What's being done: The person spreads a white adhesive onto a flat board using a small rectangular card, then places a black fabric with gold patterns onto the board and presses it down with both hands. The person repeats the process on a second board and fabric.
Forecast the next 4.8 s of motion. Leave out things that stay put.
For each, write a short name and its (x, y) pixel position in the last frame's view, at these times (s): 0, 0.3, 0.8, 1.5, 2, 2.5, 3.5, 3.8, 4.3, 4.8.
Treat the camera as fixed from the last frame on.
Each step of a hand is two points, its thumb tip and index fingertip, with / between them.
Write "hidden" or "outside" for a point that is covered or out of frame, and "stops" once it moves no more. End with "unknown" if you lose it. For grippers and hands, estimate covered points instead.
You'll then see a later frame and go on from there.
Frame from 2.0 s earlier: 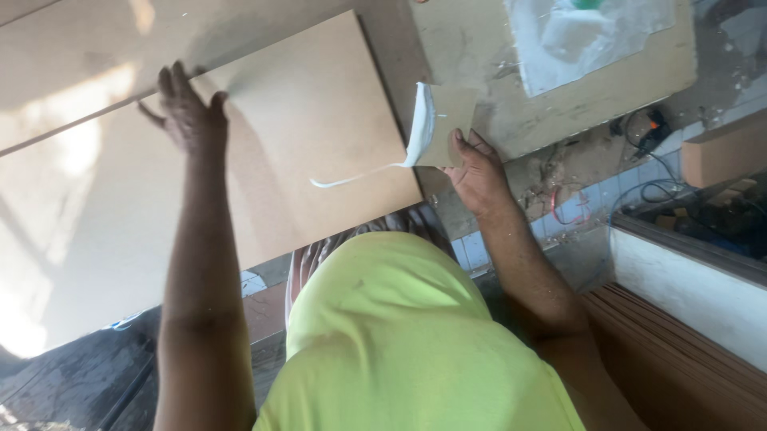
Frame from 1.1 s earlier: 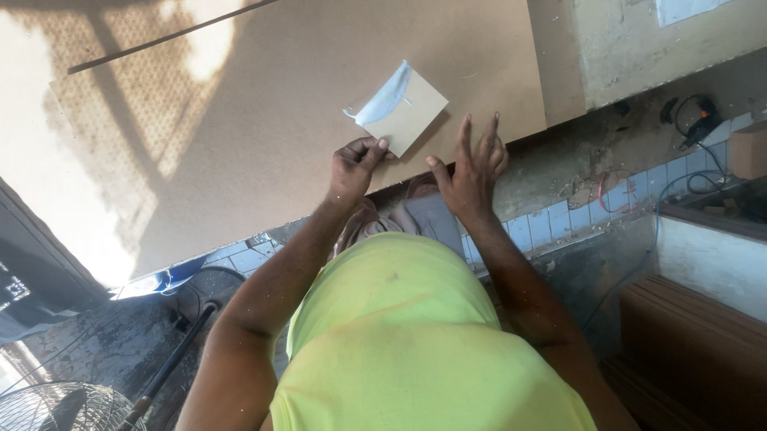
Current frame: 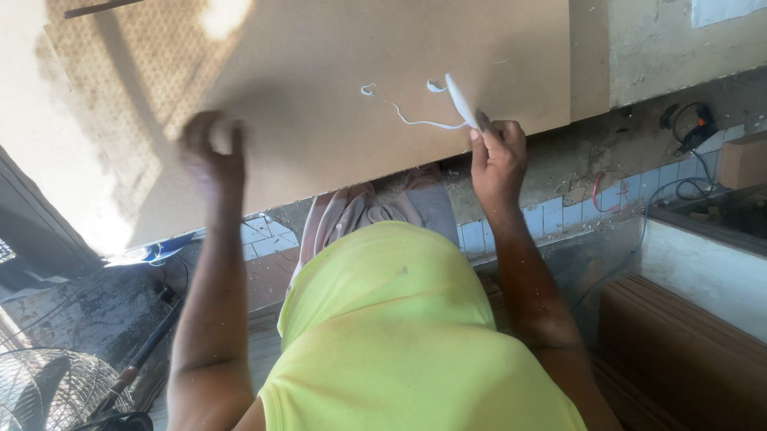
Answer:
small rectangular spreader card: (465, 105) (422, 158) (473, 87) (300, 164) (347, 92) (354, 78) (295, 175) (485, 160) (597, 95) (544, 127)
large thin brown board: (324, 81) (325, 75) (322, 72) (368, 71) (356, 87) (345, 86) (381, 89) (399, 93) (361, 106) (345, 98)
left hand: (238, 129)/(222, 120) (113, 159)/(96, 160) (113, 141)/(108, 144) (151, 127)/(141, 127) (144, 130)/(132, 130) (144, 130)/(132, 130) (182, 121)/(165, 118) (207, 125)/(188, 114) (173, 143)/(163, 142) (167, 151)/(158, 153)
right hand: (475, 137)/(477, 115) (439, 172)/(425, 155) (474, 126)/(481, 103) (318, 186)/(316, 175) (341, 122)/(339, 109) (348, 96)/(347, 83) (303, 197)/(306, 189) (484, 171)/(487, 160) (587, 122)/(592, 110) (554, 148)/(554, 132)

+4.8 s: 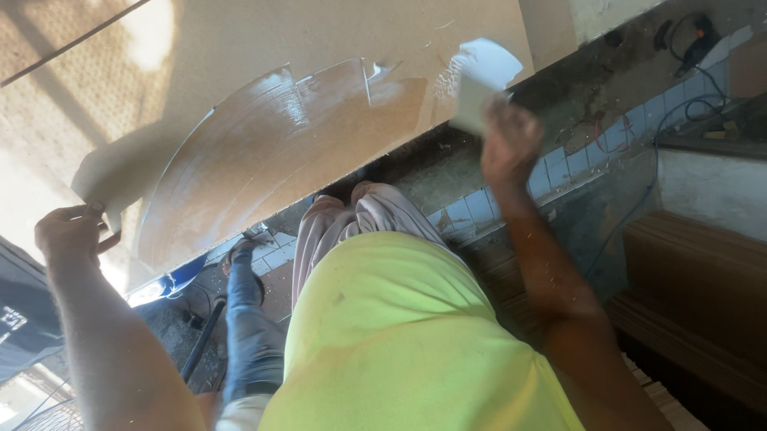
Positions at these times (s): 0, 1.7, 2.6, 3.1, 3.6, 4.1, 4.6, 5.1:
small rectangular spreader card: (477, 104) (177, 128) (91, 282) (104, 319) (147, 298) (218, 207) (357, 52) (275, 139)
large thin brown board: (282, 114) (244, 121) (195, 161) (191, 163) (210, 149) (234, 138) (261, 126) (267, 126)
left hand: (101, 207)/(95, 210) (68, 211)/(61, 209) (52, 234)/(56, 230) (50, 233)/(56, 229) (53, 226)/(54, 223) (45, 218)/(49, 214) (51, 208)/(56, 205) (51, 209)/(51, 201)
right hand: (493, 124)/(487, 108) (197, 165)/(181, 162) (120, 274)/(111, 272) (124, 302)/(112, 303) (174, 282)/(161, 279) (244, 223)/(246, 222) (361, 57)/(359, 57) (297, 165)/(293, 157)

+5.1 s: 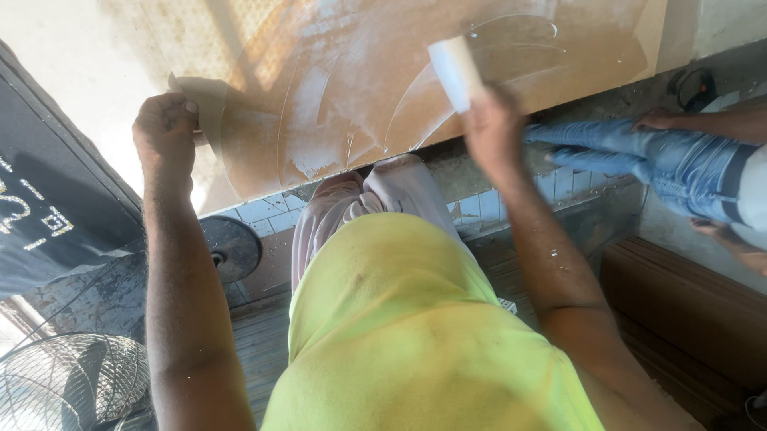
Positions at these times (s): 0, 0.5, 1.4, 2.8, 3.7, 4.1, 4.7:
small rectangular spreader card: (457, 73) (536, 53) (557, 116) (534, 104) (414, 172) (395, 183) (552, 194)
large thin brown board: (425, 62) (433, 64) (405, 62) (439, 49) (444, 63) (448, 70) (519, 77)
left hand: (190, 108)/(189, 99) (194, 100)/(194, 94) (191, 87)/(187, 92) (369, 138)/(365, 121) (355, 102)/(342, 58) (341, 90)/(342, 56) (432, 144)/(439, 113)
right hand: (470, 105)/(470, 95) (540, 90)/(545, 81) (560, 136)/(556, 124) (546, 133)/(545, 124) (444, 181)/(440, 171) (426, 194)/(417, 179) (564, 211)/(556, 192)

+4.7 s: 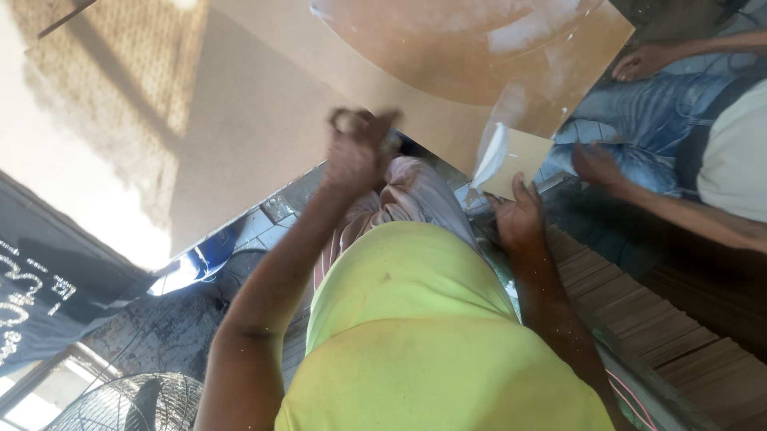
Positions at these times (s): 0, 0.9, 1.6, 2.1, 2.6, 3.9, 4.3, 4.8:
small rectangular spreader card: (511, 162) (648, 38) outside (511, 66) outside (426, 108) (350, 194) (281, 226)
large thin brown board: (443, 54) (406, 24) (324, 71) (321, 69) (320, 54) (320, 70) (340, 72) (338, 77)
left hand: (378, 140)/(375, 109) (234, 149)/(171, 141) (236, 231)/(198, 232) (234, 224)/(200, 224) (237, 233)/(201, 234) (221, 248)/(191, 251) (221, 244)/(191, 246) (227, 236)/(187, 238)
right hand: (525, 176)/(517, 159) (654, 54)/(644, 42) outside (541, 66)/(528, 55) outside (455, 114)/(453, 108) (378, 186)/(376, 181) (310, 219)/(309, 212)

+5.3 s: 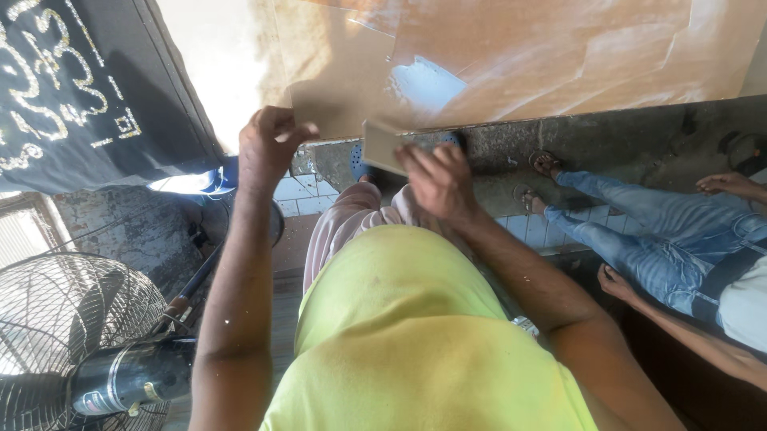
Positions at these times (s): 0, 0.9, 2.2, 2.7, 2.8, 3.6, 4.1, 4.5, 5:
small rectangular spreader card: (386, 147) (321, 89) outside outside outside outside (340, 128) (347, 112) (404, 146)
large thin brown board: (503, 48) (499, 31) (526, 45) (491, 26) (484, 23) (511, 37) (526, 16) (522, 14) (568, 31)
left hand: (311, 124)/(293, 113) (287, 54)/(286, 55) (348, 62)/(341, 66) (308, 67)/(298, 77) (299, 75)/(287, 85) (307, 68)/(299, 74) (301, 61)/(299, 62) (323, 48)/(320, 52) (346, 42)/(341, 37)
right hand: (417, 155)/(408, 137) (354, 110)/(348, 98) outside outside outside outside (375, 138)/(366, 131) (380, 124)/(372, 107) (438, 166)/(434, 144)

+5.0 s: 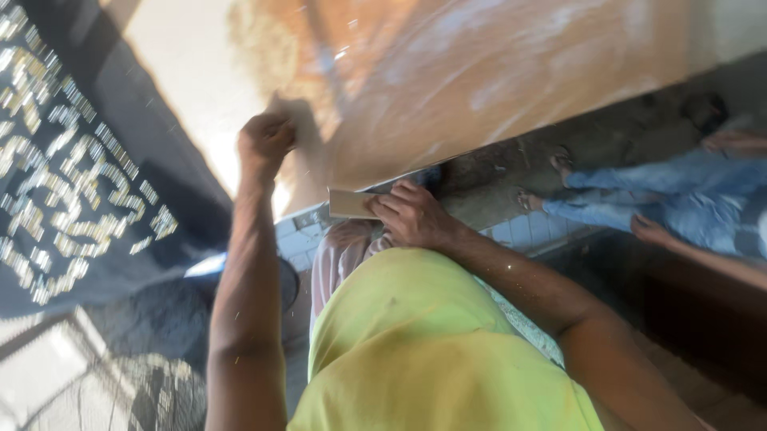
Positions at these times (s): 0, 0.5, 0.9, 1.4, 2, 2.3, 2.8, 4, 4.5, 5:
small rectangular spreader card: (352, 204) (541, 168) (631, 138) (694, 110) (552, 147) (474, 173) (484, 134) (475, 189) (648, 231) (706, 103)
large thin brown board: (479, 66) (476, 68) (453, 83) (392, 54) (425, 68) (427, 85) (446, 84) (457, 87) (489, 109) (486, 62)
left hand: (289, 122)/(285, 118) (311, 115)/(303, 118) (291, 145)/(266, 140) (370, 221)/(357, 206) (398, 186)/(407, 184) (317, 110)/(316, 102) (336, 73)/(339, 76) (348, 73)/(348, 81) (418, 169)/(421, 166) (320, 166)/(263, 131)
right hand: (388, 213)/(379, 196) (549, 190)/(546, 187) (631, 167)/(621, 166) (693, 138)/(681, 142) (566, 171)/(564, 166) (487, 185)/(483, 172) (479, 174)/(481, 162) (486, 207)/(477, 199) (651, 247)/(642, 227) (721, 119)/(706, 111)

